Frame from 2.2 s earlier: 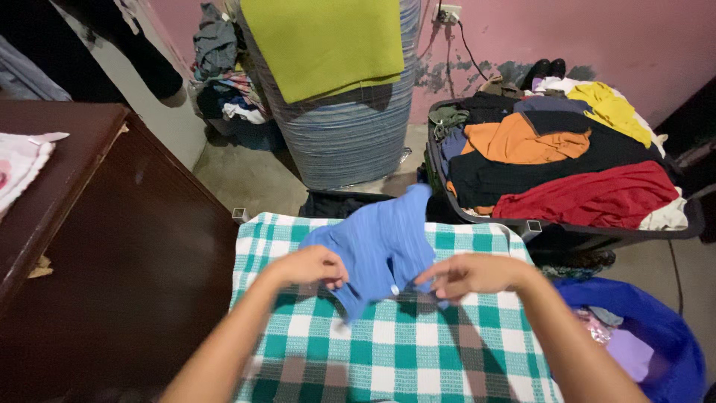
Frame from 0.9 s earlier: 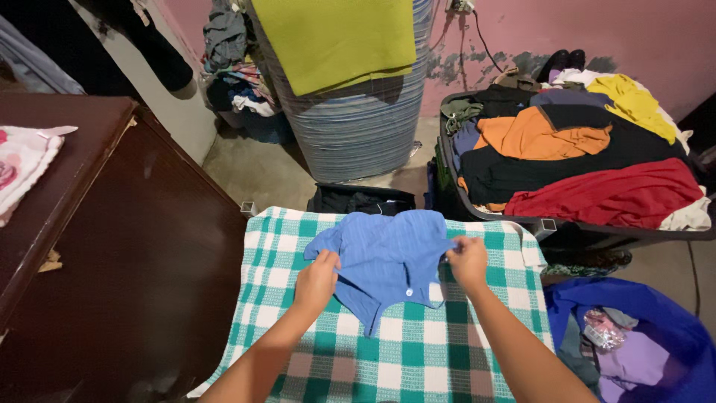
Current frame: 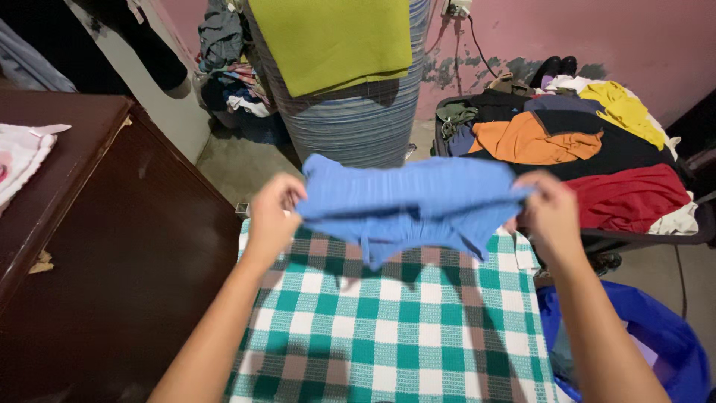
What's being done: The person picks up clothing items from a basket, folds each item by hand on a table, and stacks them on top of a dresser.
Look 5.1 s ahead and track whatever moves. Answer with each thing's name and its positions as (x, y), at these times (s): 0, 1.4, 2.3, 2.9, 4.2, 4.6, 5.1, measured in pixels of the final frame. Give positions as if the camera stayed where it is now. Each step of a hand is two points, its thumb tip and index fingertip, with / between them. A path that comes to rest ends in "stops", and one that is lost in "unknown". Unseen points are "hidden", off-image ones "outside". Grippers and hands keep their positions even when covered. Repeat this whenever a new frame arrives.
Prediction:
blue sleeveless top: (405, 204) (400, 276) (406, 284) (420, 279) (404, 304) (399, 288) (406, 290)
left hand: (298, 214)/(302, 201) (366, 331)/(372, 322) (323, 264)/(317, 255) (341, 244)/(346, 225) (368, 342)/(374, 337) (367, 247)/(360, 235) (399, 270)/(407, 252)
right hand: (526, 190)/(516, 188) (437, 345)/(439, 328) (331, 342)/(320, 317) (393, 285)/(390, 262) (444, 349)/(447, 342) (419, 257)/(425, 252) (420, 268)/(422, 258)

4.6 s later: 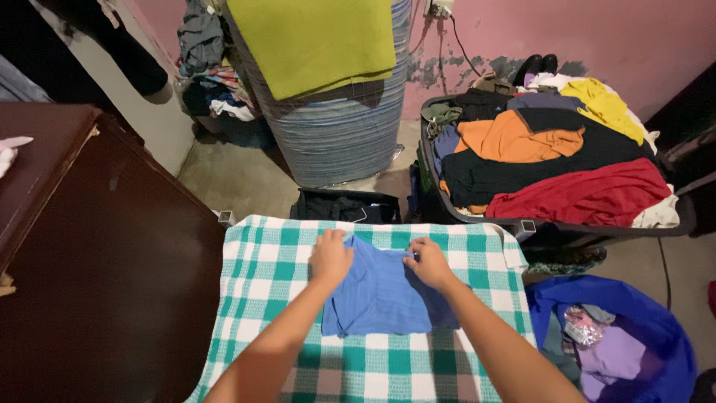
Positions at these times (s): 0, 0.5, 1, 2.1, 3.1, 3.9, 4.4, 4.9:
blue sleeveless top: (383, 291) (390, 292) (396, 299) (392, 310) (405, 214) (380, 281) (372, 278) (331, 276)
left hand: (350, 251)/(342, 238) (383, 272)/(390, 254) (386, 280)/(380, 268) (372, 275)/(363, 264) (363, 194)/(363, 201) (347, 303)/(336, 312) (346, 297)/(334, 281) (322, 253)/(298, 233)
right hand: (403, 259)/(408, 253) (404, 270)/(406, 260) (412, 270)/(411, 261) (431, 294)/(448, 296) (446, 204)/(445, 214) (411, 305)/(418, 316) (369, 328)/(367, 288) (334, 230)/(325, 243)

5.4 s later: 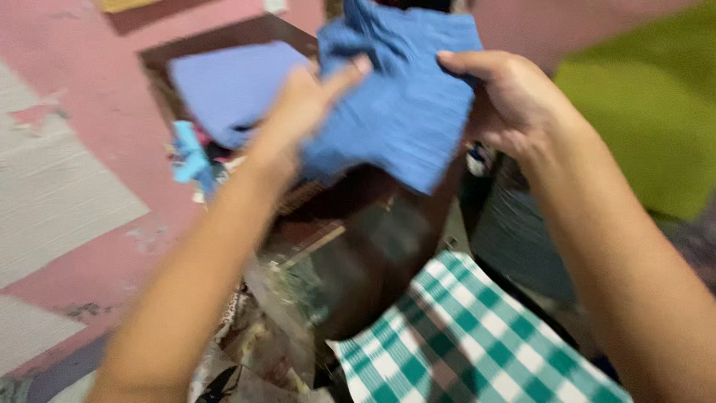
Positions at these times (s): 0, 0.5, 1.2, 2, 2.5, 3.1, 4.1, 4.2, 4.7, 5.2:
blue sleeveless top: (392, 98) (288, 99) (290, 86) (290, 86) hidden hidden hidden hidden hidden hidden
left hand: (366, 70)/(361, 72) (294, 55)/(276, 36) (283, 96)/(270, 70) (438, 120)/(430, 67) outside outside outside outside outside outside
right hand: (443, 60)/(426, 69) (354, 88)/(352, 86) (359, 81)/(360, 41) (441, 124)/(430, 109) outside outside outside outside unknown

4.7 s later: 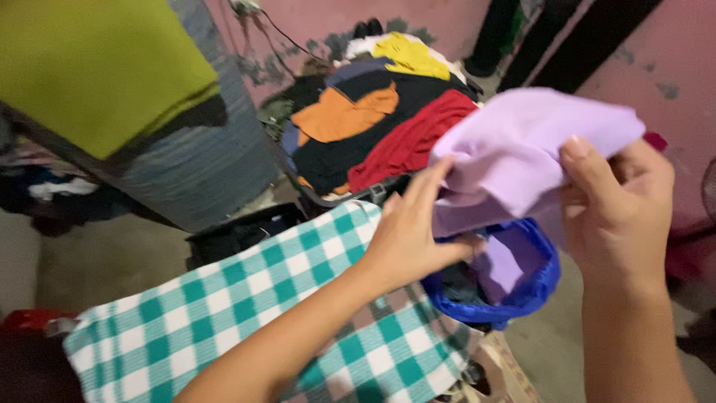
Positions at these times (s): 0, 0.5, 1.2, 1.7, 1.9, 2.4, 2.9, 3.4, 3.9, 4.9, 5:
lilac short-sleeved shirt: (520, 157) (110, 231) outside (193, 354) (242, 359) (271, 346) (243, 360) outside outside outside outside
left hand: (476, 254)/(450, 169) (41, 181)/(47, 142) outside outside (182, 364)/(194, 347) (222, 293)/(228, 277) (228, 311)/(244, 271) (89, 336)/(106, 307) (87, 257)/(107, 251) outside outside
right hand: (584, 147)/(576, 130) (403, 49)/(394, 61) (319, 67)/(311, 68) (330, 244)/(334, 258) (326, 296)/(349, 300) (301, 253)/(291, 241) (271, 286)/(266, 278) (256, 229)/(250, 226) (173, 259)/(135, 277) (239, 324)/(228, 306) (230, 324)/(208, 300)

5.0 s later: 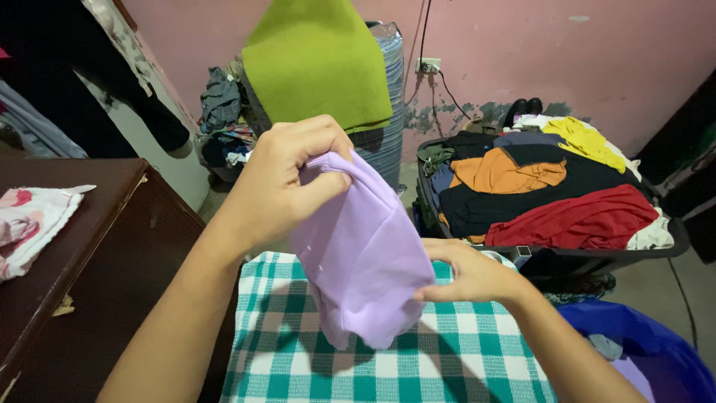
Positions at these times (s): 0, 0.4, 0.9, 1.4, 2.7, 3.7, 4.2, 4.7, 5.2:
lilac short-sleeved shirt: (360, 255) (346, 253) (419, 208) (412, 332) (391, 330) (415, 328) (412, 317) (355, 251) (182, 255)
left hand: (347, 178)/(348, 165) (299, 145)/(304, 149) (323, 151)/(322, 140) (289, 353)/(297, 341) (323, 378)/(326, 366) (384, 336)/(376, 325) (370, 288)/(364, 276) (271, 272)/(294, 271) outside
right hand: (419, 301)/(402, 276) (402, 335)/(397, 325) (562, 252)/(575, 246) (509, 353)/(488, 313) (325, 389)/(327, 329) (393, 344)/(401, 295) (394, 320)/(394, 287) (327, 243)/(319, 238) (131, 215)/(109, 175)

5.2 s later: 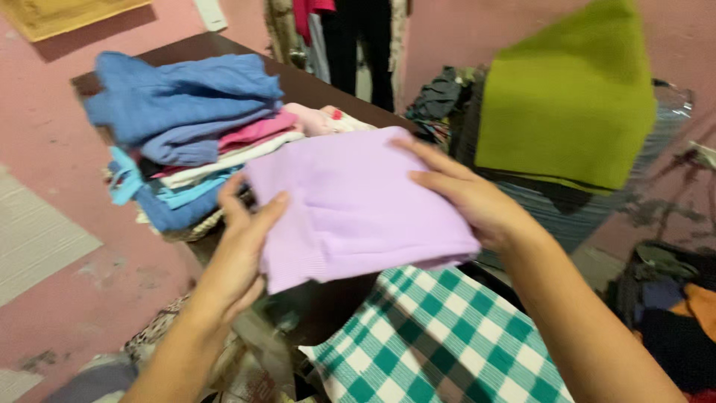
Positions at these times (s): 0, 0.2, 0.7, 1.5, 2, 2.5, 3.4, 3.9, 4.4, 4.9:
lilac short-sleeved shirt: (358, 207) (310, 224) (270, 183) (279, 190) (254, 169) (254, 169) hidden hidden hidden hidden
left hand: (284, 204)/(263, 176) (233, 227)/(193, 192) (184, 200)/(140, 174) (253, 224)/(238, 195) (256, 189)/(250, 153) (592, 234)/(606, 209) outside outside outside outside
right hand: (414, 177)/(404, 137) (338, 191)/(321, 174) (270, 176)/(253, 150) (270, 192)/(250, 179) (338, 145)/(324, 121) (664, 300)/(670, 260) outside outside outside outside

